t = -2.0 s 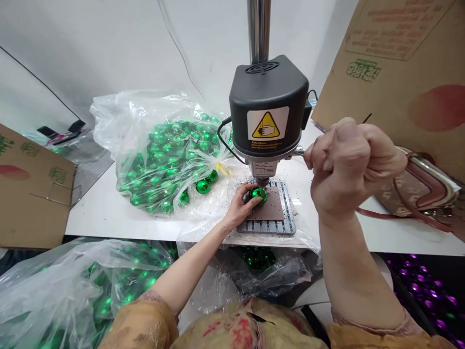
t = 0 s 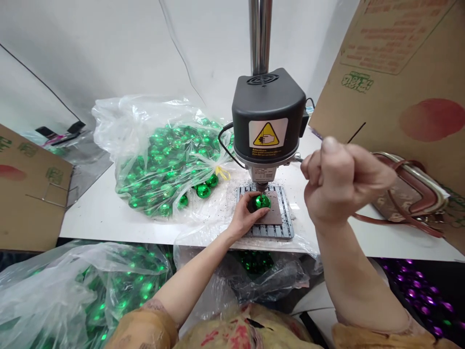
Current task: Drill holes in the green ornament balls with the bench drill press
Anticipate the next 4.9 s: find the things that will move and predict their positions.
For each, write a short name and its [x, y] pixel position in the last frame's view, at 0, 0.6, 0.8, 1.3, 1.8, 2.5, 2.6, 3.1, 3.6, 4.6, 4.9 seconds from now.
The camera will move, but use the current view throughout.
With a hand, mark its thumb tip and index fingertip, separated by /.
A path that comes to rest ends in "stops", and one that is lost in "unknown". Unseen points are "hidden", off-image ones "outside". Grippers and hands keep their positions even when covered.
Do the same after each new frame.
green ornament ball: [203, 190] [203, 190] [199, 189] [252, 198] [262, 202] [262, 203] [262, 202] [260, 223] hidden hidden hidden
green ornament ball: [212, 180] [212, 180] [212, 180] [212, 180] [212, 180] [212, 180] [212, 180] [212, 180] [211, 179] [237, 192] [251, 196]
left hand: [269, 208]/[260, 194] [226, 207]/[226, 206] [213, 193]/[212, 187] [255, 202]/[251, 190] [268, 212]/[260, 195] [269, 212]/[259, 195] [269, 212]/[259, 195] [269, 232]/[258, 214] [219, 184]/[217, 176] [241, 193]/[239, 182] [255, 200]/[250, 189]
right hand: [324, 147]/[326, 186] [336, 118]/[327, 164] [338, 119]/[328, 165] [339, 122]/[323, 167] [337, 133]/[331, 178] [315, 184]/[332, 208] [311, 188]/[330, 211] [333, 113]/[328, 160] [338, 116]/[328, 164] [339, 121]/[328, 167] [339, 121]/[332, 166]

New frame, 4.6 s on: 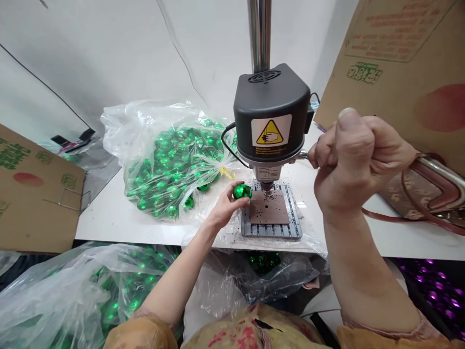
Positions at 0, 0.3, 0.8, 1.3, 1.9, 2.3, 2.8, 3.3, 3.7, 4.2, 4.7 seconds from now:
green ornament ball: [242, 192] [256, 195] [267, 201] [268, 201] [267, 202] [268, 201] [265, 245] hidden hidden hidden hidden
metal drill press feed lever: [310, 156] [312, 156] [312, 155] [309, 161] [307, 165] [308, 170] [309, 158] [308, 162] [305, 161] [302, 159] [301, 157]
left hand: [246, 193]/[244, 182] [261, 199]/[255, 188] [275, 211]/[267, 193] [276, 210]/[268, 193] [276, 211]/[268, 194] [276, 210]/[267, 194] [274, 253]/[269, 233] [268, 290]/[270, 267] outside [212, 191]/[213, 183] [222, 183]/[221, 173]
right hand: [346, 113]/[336, 163] [347, 113]/[340, 162] [345, 115]/[341, 162] [334, 157]/[340, 190] [325, 179]/[341, 204] [315, 188]/[335, 211] [341, 112]/[335, 160] [345, 114]/[342, 159] [346, 119]/[339, 164] [335, 128]/[334, 167] [333, 131]/[335, 168]

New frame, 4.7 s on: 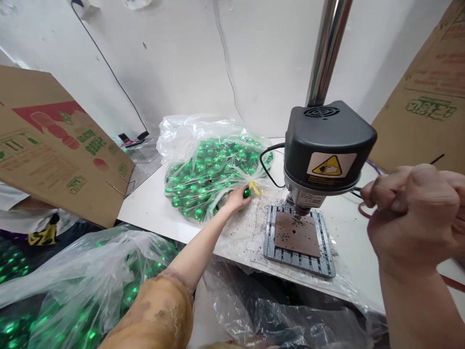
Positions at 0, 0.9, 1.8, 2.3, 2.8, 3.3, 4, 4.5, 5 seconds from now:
green ornament ball: [246, 193] [277, 212] [294, 222] [292, 222] [298, 225] [299, 226] [298, 225] [299, 226] [286, 289]
metal drill press feed lever: [363, 190] [367, 192] [374, 194] [375, 192] [374, 186] [370, 195] [367, 199] [370, 196] [369, 192]
left hand: [250, 196]/[251, 186] [278, 211]/[275, 201] [300, 226]/[293, 212] [295, 224]/[290, 213] [306, 233]/[298, 216] [306, 232]/[298, 217] [306, 233]/[297, 217] [306, 232]/[296, 217] [290, 317]/[295, 291]
right hand: [409, 173]/[406, 209] [427, 170]/[404, 211] [433, 170]/[422, 213] [432, 148]/[413, 196] [424, 126]/[416, 173] [413, 188]/[413, 233] [390, 217]/[408, 248] [400, 199]/[405, 239] [425, 162]/[410, 208]

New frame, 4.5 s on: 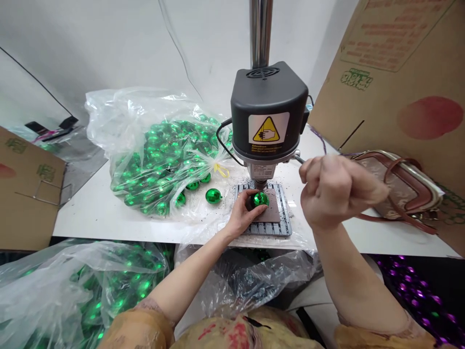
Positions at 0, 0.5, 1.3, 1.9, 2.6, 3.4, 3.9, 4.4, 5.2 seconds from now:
green ornament ball: [259, 201] [254, 257] hidden hidden hidden hidden hidden hidden hidden
green ornament ball: [214, 196] [214, 196] [214, 196] [223, 196] [255, 199] [260, 201] [260, 201] [260, 201] hidden
left hand: [266, 205]/[257, 193] [259, 279]/[262, 256] [281, 320]/[301, 315] [231, 201]/[226, 185] [264, 208]/[255, 190] [267, 210]/[260, 191] [267, 210]/[260, 192] [267, 209]/[259, 191] [227, 229]/[237, 226]
right hand: [323, 160]/[328, 195] [338, 120]/[330, 167] [338, 122]/[330, 168] [338, 123]/[325, 167] [341, 123]/[333, 166] [329, 156]/[331, 191] [316, 178]/[335, 204] [321, 168]/[324, 199] [339, 102]/[331, 150]

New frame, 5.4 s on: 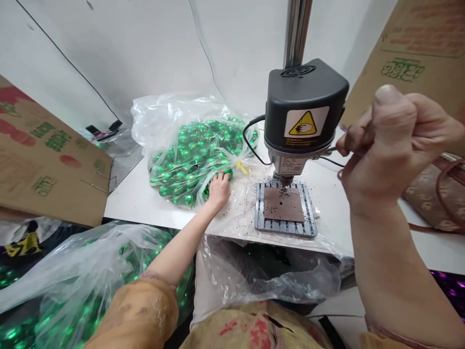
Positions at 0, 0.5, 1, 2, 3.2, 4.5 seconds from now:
green ornament ball: [227, 174] [240, 177] [276, 190] [283, 192] [284, 196] [267, 259]
left hand: [227, 183]/[232, 177] [245, 177]/[242, 170] [280, 197]/[274, 180] [285, 201]/[281, 184] [289, 206]/[281, 190] [261, 225]/[262, 219]
right hand: [384, 94]/[372, 141] [384, 91]/[369, 142] [386, 91]/[374, 140] [387, 96]/[374, 146] [358, 166]/[368, 195] [384, 102]/[365, 151]

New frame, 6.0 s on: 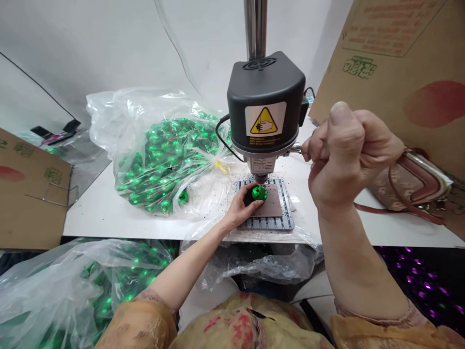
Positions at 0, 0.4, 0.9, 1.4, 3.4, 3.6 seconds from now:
right hand: [338, 109]/[325, 157] [339, 109]/[331, 157] [339, 109]/[329, 157] [339, 111]/[329, 158] [333, 109]/[330, 158] [328, 71]/[328, 124]

